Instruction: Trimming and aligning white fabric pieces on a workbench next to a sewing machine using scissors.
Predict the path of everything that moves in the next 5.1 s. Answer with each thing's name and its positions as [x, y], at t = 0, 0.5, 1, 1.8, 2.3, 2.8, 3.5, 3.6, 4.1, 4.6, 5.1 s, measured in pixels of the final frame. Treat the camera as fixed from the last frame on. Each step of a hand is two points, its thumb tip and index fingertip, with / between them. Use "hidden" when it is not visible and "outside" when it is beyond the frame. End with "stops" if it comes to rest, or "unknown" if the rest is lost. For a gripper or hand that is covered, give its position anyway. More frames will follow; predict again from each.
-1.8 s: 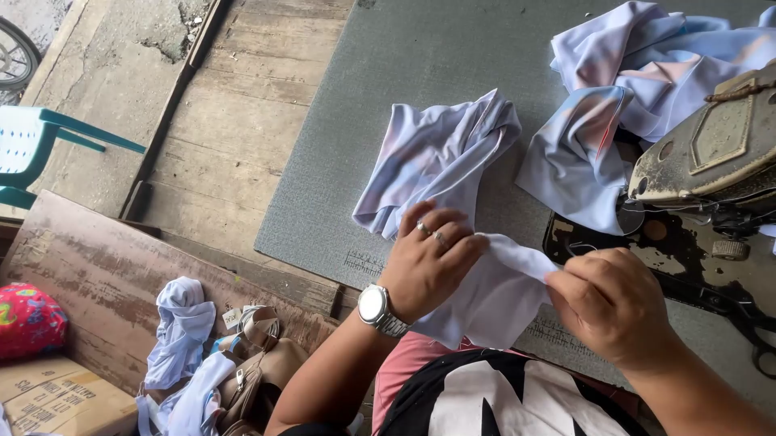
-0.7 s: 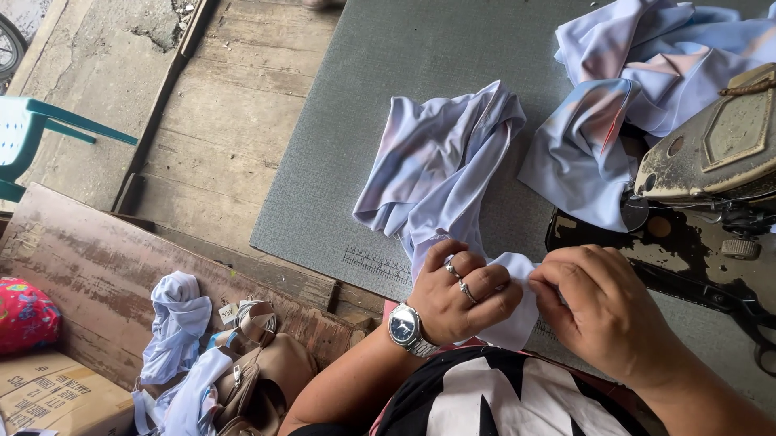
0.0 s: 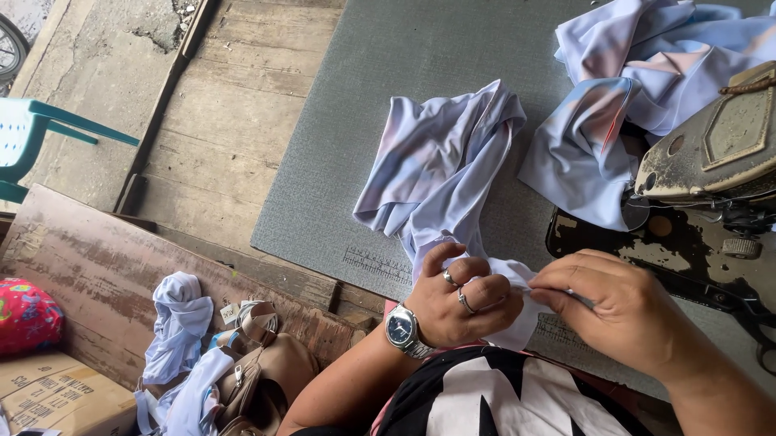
pale lavender-white fabric garment: [449, 191] [455, 197] [455, 197] [455, 205] stops
left hand: [506, 289]/[518, 303] [527, 321]/[528, 325] [485, 290]/[492, 287] [472, 267]/[472, 267] [506, 284]/[520, 278] [492, 272]/[509, 276] [506, 282]/[506, 272] [505, 283]/[509, 273] [518, 298]/[516, 277] [514, 316]/[519, 268] [515, 303]/[511, 280]
right hand: [535, 300]/[534, 290] [585, 268]/[573, 282] [580, 286]/[581, 273] [596, 313]/[581, 313] [543, 320]/[533, 269] [544, 296]/[541, 290] [551, 284]/[564, 277] [583, 267]/[603, 272] [535, 290]/[544, 288] [534, 272]/[542, 266] [578, 295]/[577, 301]

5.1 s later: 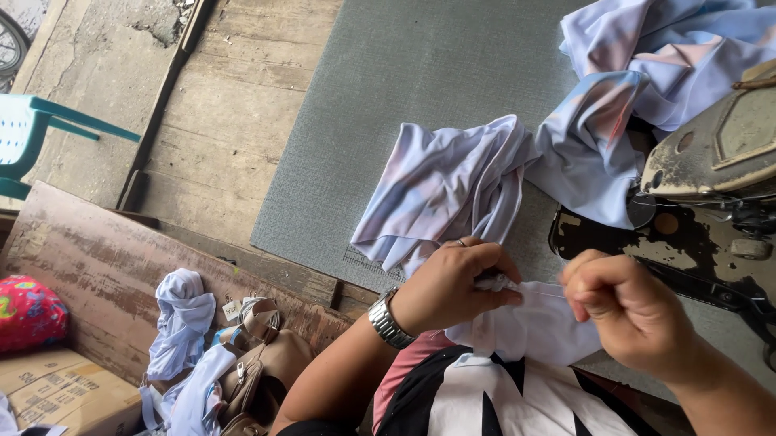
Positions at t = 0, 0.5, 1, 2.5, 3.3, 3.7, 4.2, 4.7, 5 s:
pale lavender-white fabric garment: [458, 208] [458, 208] [455, 209] [476, 245] [436, 223] [440, 221] [420, 216] stops
left hand: [517, 302]/[513, 280] [483, 281]/[491, 276] [471, 275]/[482, 268] [476, 228]/[470, 202] [507, 286]/[508, 265] [502, 285]/[485, 279] [541, 324]/[541, 256] [542, 312]/[511, 311] [494, 298]/[492, 286]
right hand: [582, 296]/[580, 302] [611, 276]/[610, 280] [593, 257]/[574, 276] [570, 280]/[557, 271] [558, 280]/[546, 273] [551, 295]/[542, 281] [535, 299]/[530, 296] [539, 304]/[552, 283] [565, 282]/[573, 266]

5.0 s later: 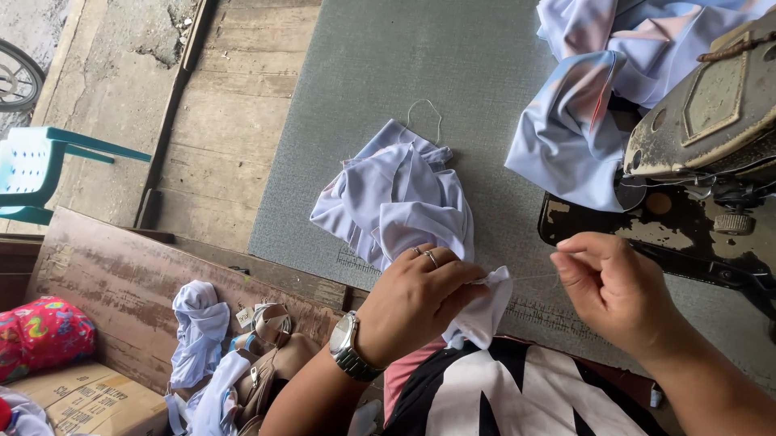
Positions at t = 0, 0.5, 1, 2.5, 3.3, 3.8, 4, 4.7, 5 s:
pale lavender-white fabric garment: [410, 216] [405, 215] [414, 219] [442, 233] [422, 219] [422, 217] [423, 220] [436, 226] [433, 228]
left hand: [484, 288]/[482, 276] [459, 270]/[459, 256] [457, 272]/[464, 261] [394, 242]/[409, 241] [524, 318]/[529, 262] [464, 273]/[471, 267] [466, 276]/[470, 265] [459, 280]/[448, 270] [420, 266]/[411, 262]
right hand: [559, 268]/[564, 252] [559, 297]/[564, 298] [592, 253]/[583, 259] [563, 272]/[552, 274] [575, 256]/[561, 251] [532, 280]/[536, 245] [525, 280]/[561, 289] [607, 263]/[591, 273] [628, 253]/[613, 261]

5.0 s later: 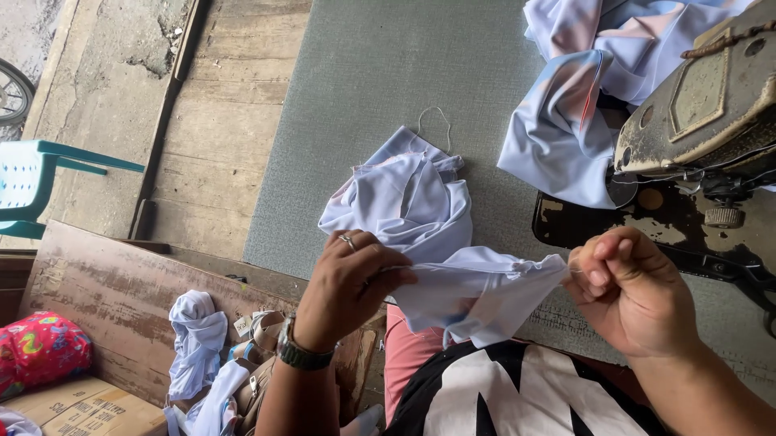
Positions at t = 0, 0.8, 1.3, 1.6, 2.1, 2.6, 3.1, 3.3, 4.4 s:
pale lavender-white fabric garment: [424, 233] [415, 219] [422, 224] [429, 231] [434, 234] [423, 224] [421, 223] [418, 221] [405, 233]
left hand: [413, 271]/[404, 267] [486, 282]/[483, 263] [445, 274]/[444, 275] [492, 329]/[472, 284] [420, 287]/[433, 280] [443, 274]/[476, 244] [499, 299]/[497, 279] [490, 294]/[487, 278] [365, 256]/[365, 241]
right hand: [617, 250]/[603, 259] [614, 253]/[601, 252] [631, 247]/[612, 247] [606, 267]/[593, 259] [553, 258]/[561, 258] [558, 284]/[546, 270] [550, 290]/[555, 271] [553, 290]/[566, 280] [687, 233]/[667, 256]

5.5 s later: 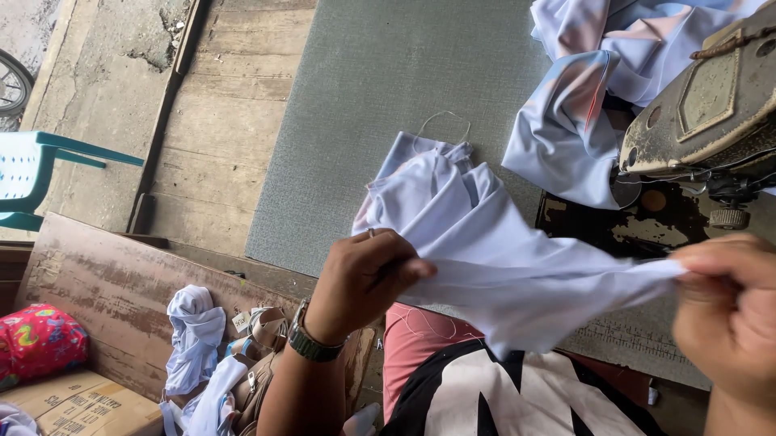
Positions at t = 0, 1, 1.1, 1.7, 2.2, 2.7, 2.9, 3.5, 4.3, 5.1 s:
pale lavender-white fabric garment: [479, 248] [479, 236] [462, 236] [471, 192] [456, 204] [446, 201] stops
left hand: [430, 267]/[410, 269] [413, 244]/[429, 208] [383, 233]/[404, 199] [481, 241]/[489, 229] [496, 278]/[497, 273] [466, 282]/[481, 292] [487, 291]/[483, 293] [473, 292]/[486, 306] [480, 298]/[495, 310] [467, 291]/[454, 300]
right hand: [688, 266]/[687, 260] [544, 334]/[533, 309] [560, 327]/[554, 305] [627, 303]/[635, 303] [525, 258]/[511, 248] [546, 265]/[533, 256] [540, 275]/[529, 263] [508, 286]/[512, 283] [522, 283]/[534, 286] [510, 288]/[508, 262]

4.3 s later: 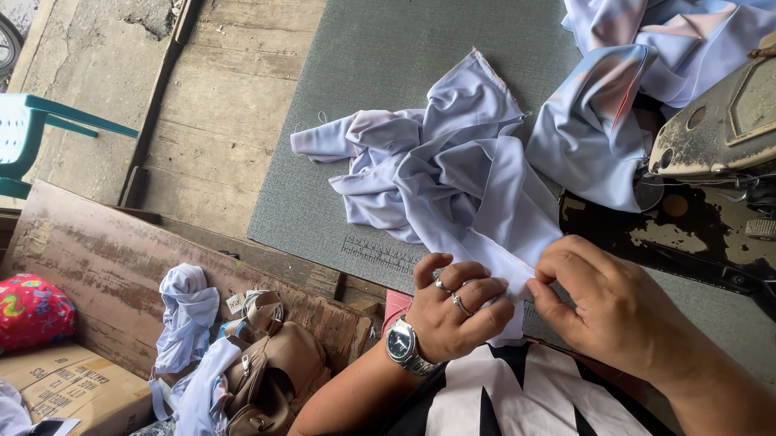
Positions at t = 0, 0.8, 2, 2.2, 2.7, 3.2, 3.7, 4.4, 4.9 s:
left hand: [490, 296]/[503, 308] [475, 288]/[463, 296] [484, 266]/[482, 259] [483, 269]/[480, 258] [495, 284]/[505, 271] [508, 298]/[508, 274] [510, 312]/[515, 285] [519, 310]/[504, 305] [519, 327]/[525, 312]
right hand: [533, 282]/[545, 286] [518, 286]/[519, 261] [512, 300]/[529, 285] [522, 304]/[521, 306] [540, 285]/[538, 298] [522, 291]/[530, 282] [535, 249]/[555, 257] [548, 292]/[532, 284] [544, 345]/[544, 344]

